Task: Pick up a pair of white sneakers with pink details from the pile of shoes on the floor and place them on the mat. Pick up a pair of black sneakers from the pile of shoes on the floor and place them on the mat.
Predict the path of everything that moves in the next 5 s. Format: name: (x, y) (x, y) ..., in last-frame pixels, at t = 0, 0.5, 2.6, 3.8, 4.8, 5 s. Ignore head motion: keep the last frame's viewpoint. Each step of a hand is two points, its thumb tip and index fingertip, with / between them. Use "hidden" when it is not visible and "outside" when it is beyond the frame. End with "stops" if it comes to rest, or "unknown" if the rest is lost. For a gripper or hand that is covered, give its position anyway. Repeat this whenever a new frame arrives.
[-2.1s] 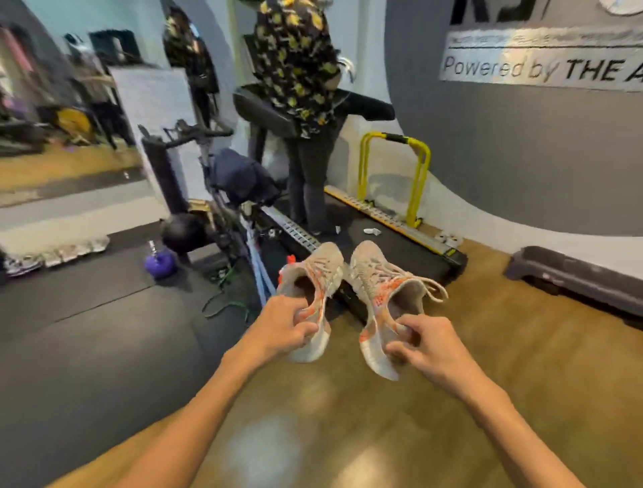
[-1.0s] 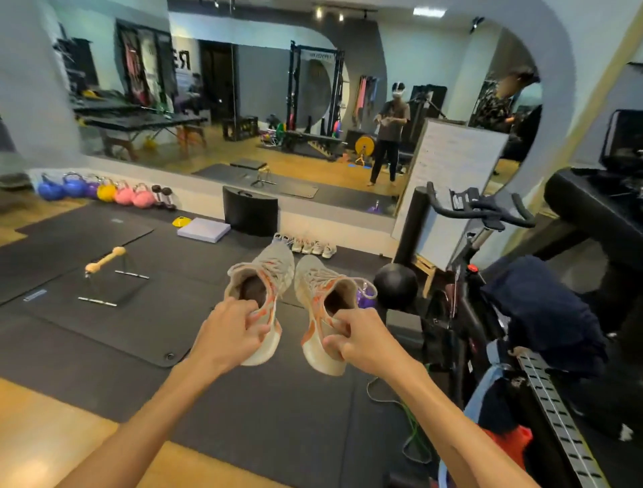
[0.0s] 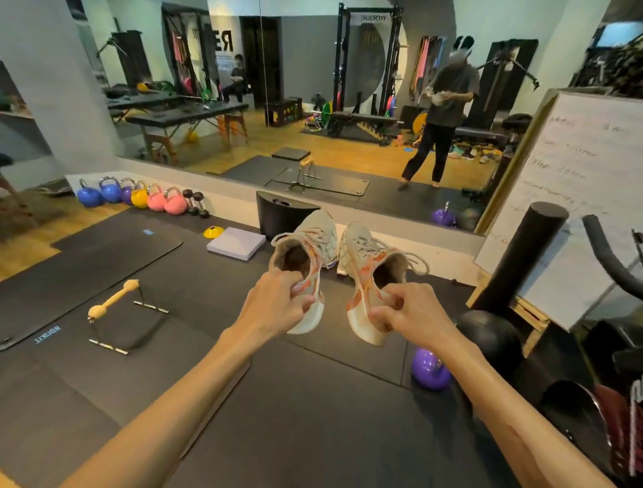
white sneaker with pink details: (303, 264) (326, 201) (406, 273) (431, 186) hidden hidden
white sneaker with pink details: (371, 277) (373, 207) (423, 268) (438, 187) hidden hidden
left hand: (312, 294)/(296, 302) (329, 217)/(322, 220) (405, 271)/(406, 272) (441, 172)/(444, 169) (525, 134)/(547, 126) (542, 155)/(571, 146)
right hand: (374, 310)/(390, 314) (378, 235)/(387, 234) (422, 271)/(423, 272) (453, 181)/(452, 176) (529, 132)/(558, 135) (538, 152)/(565, 153)

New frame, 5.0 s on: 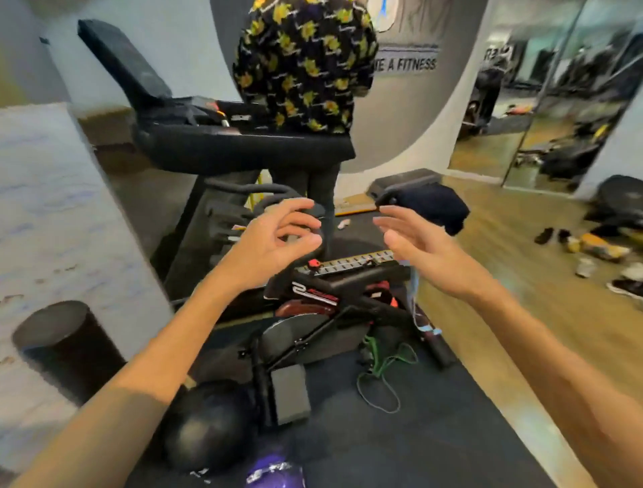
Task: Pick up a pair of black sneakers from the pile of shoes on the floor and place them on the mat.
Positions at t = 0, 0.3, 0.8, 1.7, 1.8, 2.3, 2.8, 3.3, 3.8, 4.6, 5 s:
left hand: (315, 240)/(312, 205) (531, 230)/(529, 199) outside outside outside outside outside outside outside outside outside
right hand: (381, 231)/(374, 209) (599, 226)/(584, 205) outside outside outside outside outside outside outside outside outside

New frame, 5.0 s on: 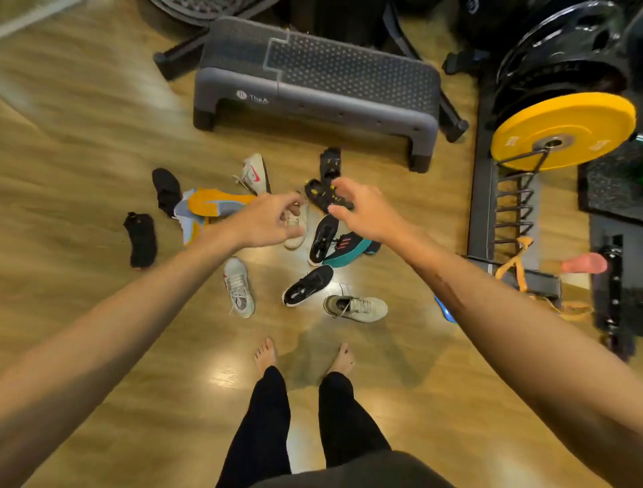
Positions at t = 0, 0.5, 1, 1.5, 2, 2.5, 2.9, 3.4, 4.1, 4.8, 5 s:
black sneaker with white sole: (323, 239) (323, 239) (324, 241) (323, 234) (409, 131) outside hidden hidden hidden hidden hidden
black sneaker with white sole: (307, 286) (307, 286) (310, 287) (330, 291) (473, 164) outside hidden hidden hidden hidden hidden
left hand: (305, 230)/(305, 202) (307, 255)/(307, 244) (315, 267)/(317, 258) (318, 250)/(317, 243) (396, 173)/(398, 157) outside unknown
right hand: (327, 210)/(330, 185) (295, 295)/(298, 285) (301, 307)/(299, 300) (330, 288)/(330, 284) (454, 212)/(476, 205) outside unknown

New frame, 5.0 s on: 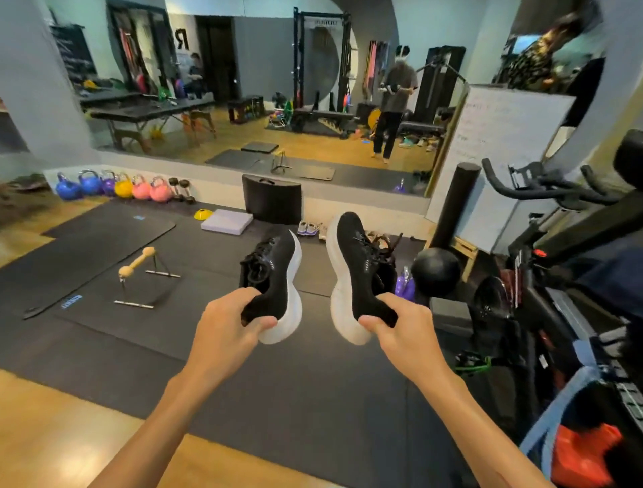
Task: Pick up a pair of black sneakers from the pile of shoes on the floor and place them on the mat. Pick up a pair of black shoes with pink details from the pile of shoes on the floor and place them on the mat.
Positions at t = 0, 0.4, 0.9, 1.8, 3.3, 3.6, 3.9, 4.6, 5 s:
black sneaker with white sole: (272, 282) (302, 208) (332, 168) (369, 162) (401, 231) (397, 237) (398, 229) stops
black sneaker with white sole: (360, 277) (349, 219) (361, 171) (390, 168) (410, 235) (408, 240) (408, 229) stops
left hand: (271, 319)/(261, 313) (301, 230)/(295, 223) (326, 183)/(326, 177) (366, 170)/(365, 165) (398, 236)/(399, 238) (395, 243)/(395, 245) (406, 219)/(405, 220) (427, 121)/(432, 117) (449, 106)/(458, 101)
right hand: (362, 317)/(365, 309) (350, 240)/(353, 237) (361, 188)/(362, 181) (390, 172)/(394, 172) (414, 241)/(411, 240) (407, 247)/(406, 247) (409, 222)/(411, 223) (439, 123)/(441, 122) (456, 108)/(466, 108)

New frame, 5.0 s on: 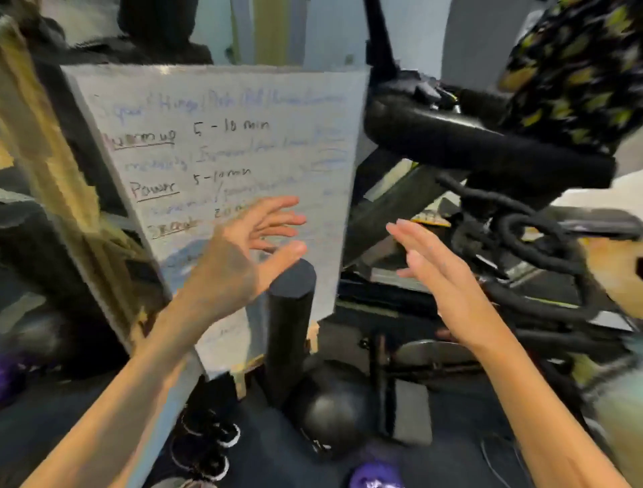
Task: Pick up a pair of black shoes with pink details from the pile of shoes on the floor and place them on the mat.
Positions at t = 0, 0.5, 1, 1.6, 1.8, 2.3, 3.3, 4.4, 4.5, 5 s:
left hand: (307, 247)/(298, 201) outside unknown
right hand: (408, 250)/(395, 221) outside unknown

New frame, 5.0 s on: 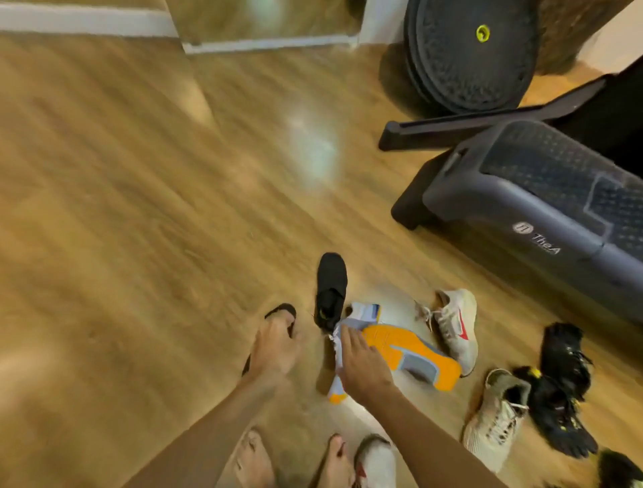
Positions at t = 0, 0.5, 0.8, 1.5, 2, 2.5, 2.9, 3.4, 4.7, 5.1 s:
black slip-on shoe with pink details: (275, 320) (267, 333) (268, 327) hidden hidden hidden hidden hidden hidden hidden
left hand: (302, 326)/(297, 326) (296, 311)/(276, 316) (287, 309)/(282, 313) unknown
right hand: (337, 361)/(342, 321) (323, 329)/(322, 315) (331, 308)/(332, 310) unknown

